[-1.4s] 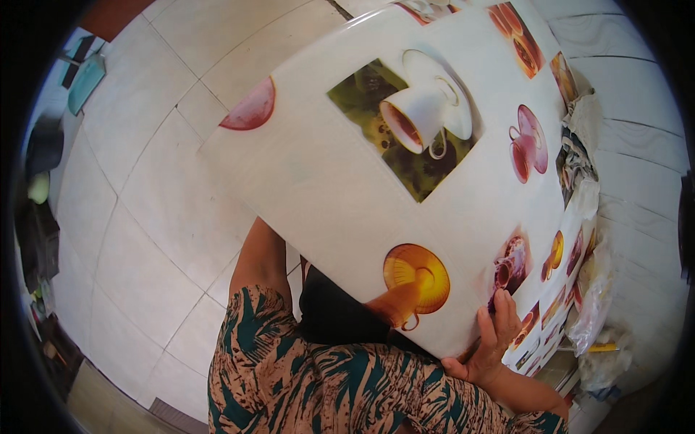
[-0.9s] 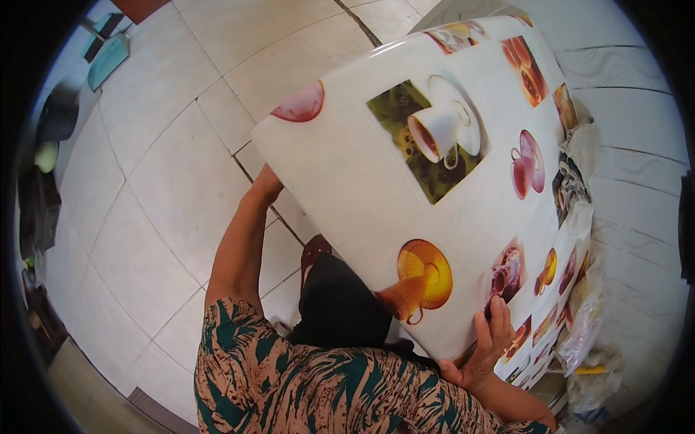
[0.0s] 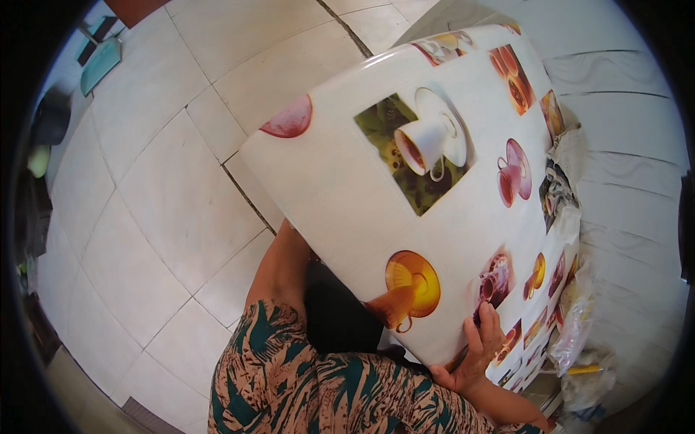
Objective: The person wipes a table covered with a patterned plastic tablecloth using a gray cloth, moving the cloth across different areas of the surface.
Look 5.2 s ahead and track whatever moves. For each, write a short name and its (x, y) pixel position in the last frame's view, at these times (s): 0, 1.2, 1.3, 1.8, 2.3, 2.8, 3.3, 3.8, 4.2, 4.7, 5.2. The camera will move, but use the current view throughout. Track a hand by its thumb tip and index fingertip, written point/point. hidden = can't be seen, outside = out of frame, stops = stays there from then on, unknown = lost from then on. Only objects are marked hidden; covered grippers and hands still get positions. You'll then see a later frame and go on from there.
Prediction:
gray cleaning cloth: hidden (237, 260) (228, 235) (378, 177) (488, 314) (337, 75) (475, 333) (387, 113) (471, 58) (524, 70) (479, 100)
left hand: (319, 173)/(325, 165) (161, 271)/(203, 220) (192, 243)/(207, 198) (381, 213)/(413, 169) (470, 335)/(499, 321) (365, 108)/(359, 54) (450, 350)/(489, 344) (396, 161)/(409, 104) (477, 93)/(487, 57) (517, 95)/(535, 80) (471, 134)/(494, 105)
right hand: (430, 365)/(469, 318) (429, 330)/(464, 298) (426, 331)/(457, 301) (481, 366)/(496, 359) (482, 363)/(497, 358) (483, 360)/(496, 357) (485, 362)/(497, 361) (485, 363)/(496, 362) (480, 369)/(493, 366) (475, 373)/(490, 368) (479, 365)/(494, 362)

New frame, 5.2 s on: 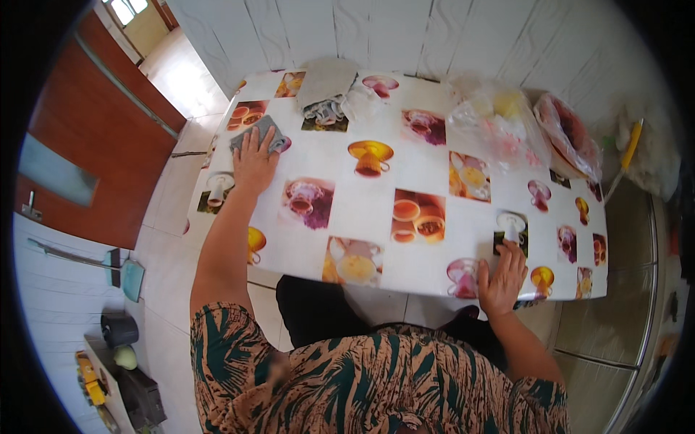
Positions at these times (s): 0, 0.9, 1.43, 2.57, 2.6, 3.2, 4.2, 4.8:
gray cleaning cloth: (258, 139) (292, 201) (252, 228) (498, 269) (519, 264) (512, 259) (534, 265) (425, 249)
left hand: (276, 153)/(271, 128) (309, 222)/(308, 193) (277, 244)/(263, 217) (397, 271)/(408, 262) (389, 267)/(399, 259) (301, 233)/(308, 218) (286, 234)/(287, 216) (377, 225)/(377, 209)
right hand: (483, 263)/(499, 247) (491, 252)/(502, 241) (487, 252)/(500, 242) (523, 259)/(506, 253) (538, 257)/(523, 250) (487, 271)/(502, 233) (511, 275)/(523, 248) (396, 277)/(398, 241)

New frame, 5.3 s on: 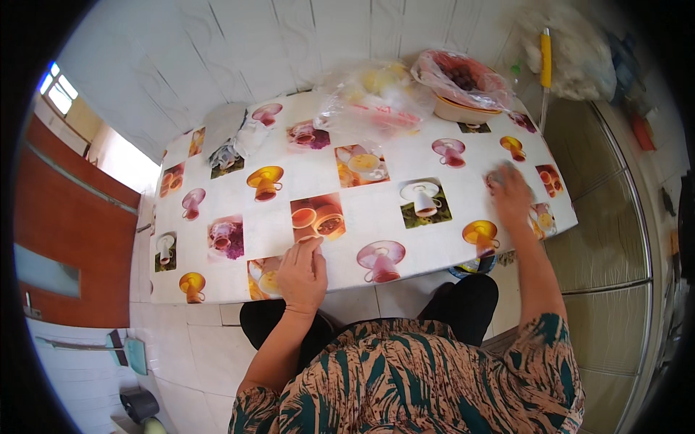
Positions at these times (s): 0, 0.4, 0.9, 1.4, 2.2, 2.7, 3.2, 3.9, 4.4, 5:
gray cleaning cloth: (504, 182) (443, 157) (298, 154) (346, 162) (527, 171) (524, 224) (547, 185) (519, 121) (511, 128) (538, 214)
left hand: (317, 252)/(319, 241) (323, 254)/(324, 241) (323, 259)/(324, 244) (313, 256)/(315, 243) (296, 251)/(299, 240) (290, 247)/(293, 238) (291, 249)/(291, 241) (292, 257)/(285, 253) (282, 259)/(281, 253) (300, 244)/(300, 236)
right hand: (494, 186)/(502, 166) (418, 162)/(432, 140) (281, 177)/(276, 151) (336, 181)/(331, 154) (508, 171)/(517, 155) (500, 230)/(513, 207) (532, 180)/(541, 166) (503, 114)/(517, 108) (493, 131)/(500, 115) (522, 218)/(533, 198)

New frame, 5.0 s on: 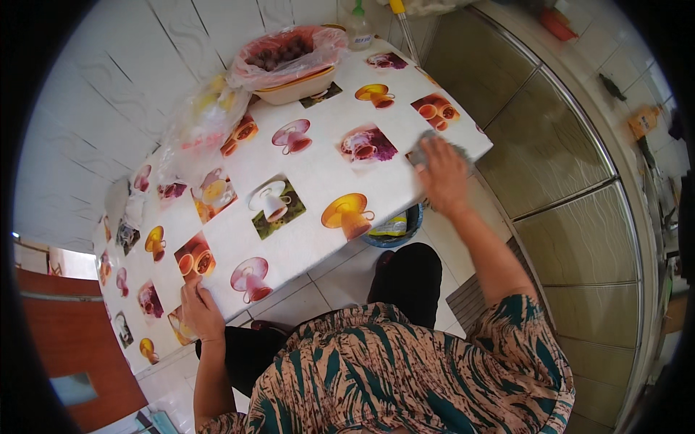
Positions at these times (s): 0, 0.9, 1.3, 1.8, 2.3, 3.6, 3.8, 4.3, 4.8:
gray cleaning cloth: (438, 155) (464, 130) (373, 110) (397, 74) (453, 137) (416, 121) (385, 109) (279, 147) (431, 131)
left hand: (199, 287)/(197, 279) (199, 289)/(197, 282) (199, 296)/(197, 291) (197, 304)/(195, 299) (202, 290)/(200, 282) stops
right hand: (419, 167)/(425, 140) (441, 134)/(451, 115) (359, 128)/(354, 103) (380, 84)/(383, 67) (440, 143)/(444, 120) (398, 127)/(408, 107) (364, 115)/(374, 93) (262, 171)/(254, 147) (411, 131)/(425, 111)

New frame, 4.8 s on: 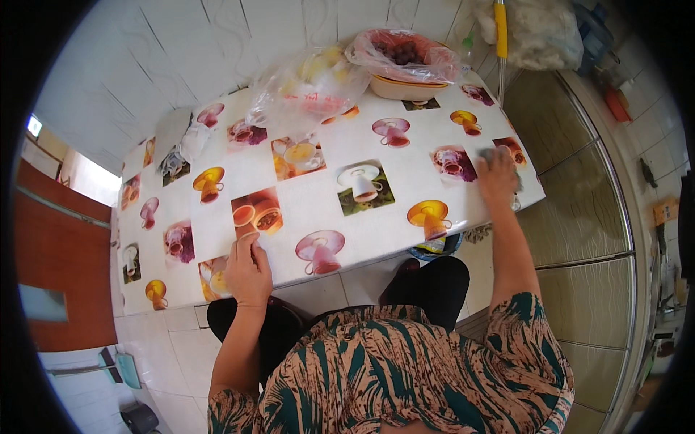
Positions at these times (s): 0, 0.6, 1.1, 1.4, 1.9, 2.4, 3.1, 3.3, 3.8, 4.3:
gray cleaning cloth: (496, 166) (393, 206) (329, 237) (275, 247) (274, 237) (282, 153) (266, 233) (247, 191) (219, 130) (244, 190)
left hand: (254, 246)/(255, 236) (253, 241)/(254, 233) (250, 241)/(253, 233) (237, 239)/(240, 230) (308, 249)/(289, 216) (315, 157)/(297, 133) (292, 257)/(286, 222) (275, 202)/(263, 174) (240, 129)/(222, 118) (280, 206)/(256, 175)
right hand: (480, 160)/(495, 147) (383, 225)/(375, 197) (313, 260)/(304, 232) (274, 243)/(268, 215) (411, 198)/(413, 184) (407, 202)/(413, 188) (412, 199)/(414, 189) (411, 197)/(415, 192) (408, 204)/(415, 194) (404, 203)/(411, 191)

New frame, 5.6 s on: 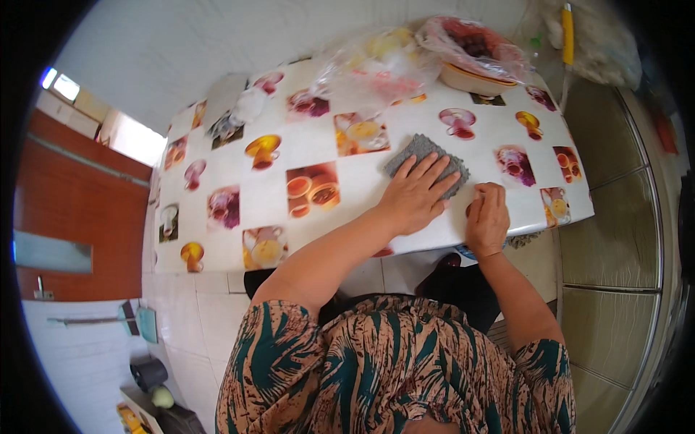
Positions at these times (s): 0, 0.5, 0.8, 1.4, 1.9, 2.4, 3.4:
gray cleaning cloth: (428, 168) (255, 231) (203, 216) (372, 162) (244, 151) (200, 206) (181, 131)
left hand: (445, 203)/(455, 174) (279, 246)/(272, 216) (231, 212)/(213, 193) (400, 189)/(404, 159) (267, 156)/(258, 133) (226, 207)/(213, 187) (196, 124)/(190, 116)
right hand: (478, 195)/(479, 188) (486, 190)/(485, 187) (480, 187)/(483, 185) (437, 198)/(438, 185) (435, 200)/(436, 187) (439, 200)/(440, 187) (441, 215)/(451, 195)

